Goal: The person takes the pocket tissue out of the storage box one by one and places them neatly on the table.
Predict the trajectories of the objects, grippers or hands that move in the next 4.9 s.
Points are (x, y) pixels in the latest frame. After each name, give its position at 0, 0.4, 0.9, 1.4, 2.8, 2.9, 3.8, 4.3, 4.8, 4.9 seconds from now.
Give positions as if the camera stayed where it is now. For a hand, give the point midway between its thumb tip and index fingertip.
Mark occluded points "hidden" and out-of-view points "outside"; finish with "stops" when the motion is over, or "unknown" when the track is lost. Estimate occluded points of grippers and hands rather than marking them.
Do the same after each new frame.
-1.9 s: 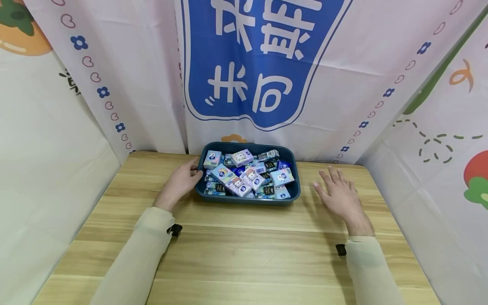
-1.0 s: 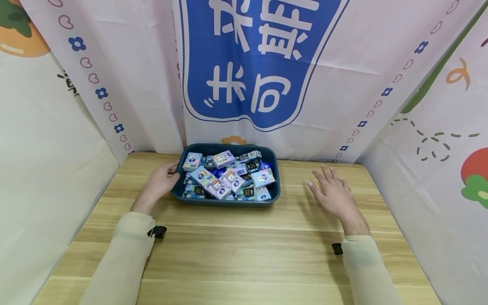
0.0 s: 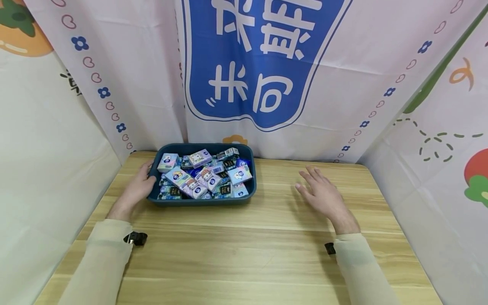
light blue tissue pack: (239, 175) (239, 175) (239, 175) (237, 175) (240, 166) (245, 163) (264, 153) (265, 159) (266, 163) (266, 163)
right hand: (292, 178) (273, 174) (243, 173) (228, 176) (233, 164) (236, 162) (259, 156) (259, 160) (260, 165) (260, 165)

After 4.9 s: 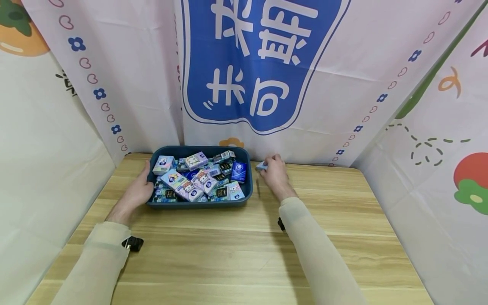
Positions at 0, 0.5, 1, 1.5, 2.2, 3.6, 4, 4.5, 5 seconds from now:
right hand: (257, 168) (259, 173) (257, 175) (253, 174) (246, 164) (212, 197) (213, 198) (214, 197) (220, 193)

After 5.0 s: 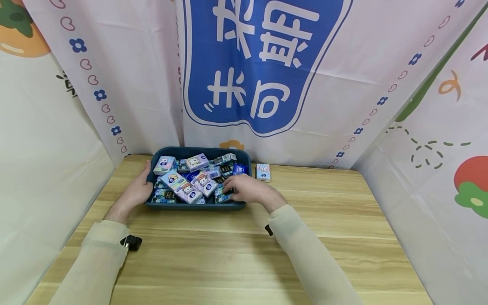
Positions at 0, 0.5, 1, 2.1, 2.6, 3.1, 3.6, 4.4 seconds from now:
black and blue floral tissue pack: (224, 195) (232, 189) (243, 181) (269, 169) (280, 167) (283, 171) (280, 173) (278, 172)
right hand: (220, 195) (230, 188) (239, 183) (266, 170) (274, 169) (278, 172) (274, 173) (271, 174)

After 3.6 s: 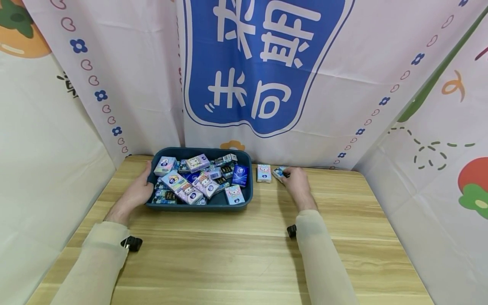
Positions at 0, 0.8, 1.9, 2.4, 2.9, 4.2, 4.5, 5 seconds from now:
right hand: (275, 174) (272, 175) (265, 167) (250, 166) (235, 168) (205, 182) (203, 183) (201, 183)

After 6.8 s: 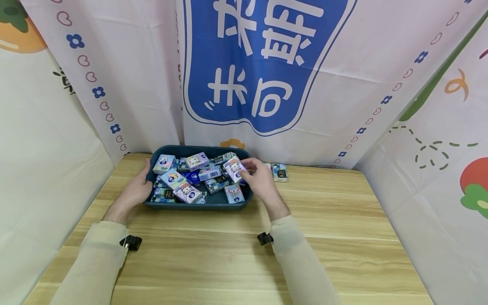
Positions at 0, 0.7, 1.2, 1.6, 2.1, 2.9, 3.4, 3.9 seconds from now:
purple cartoon tissue pack: (236, 169) (260, 164) (276, 162) (287, 163) (294, 166) (294, 171) stops
right hand: (234, 167) (258, 163) (275, 162) (285, 164) (292, 166) (292, 173) (294, 171) (290, 175)

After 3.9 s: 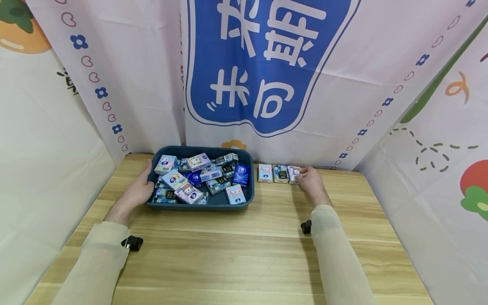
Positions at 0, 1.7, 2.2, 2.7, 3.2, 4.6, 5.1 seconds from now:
right hand: (291, 176) (252, 161) (230, 169) (209, 178) (191, 185) (182, 189) (191, 182)

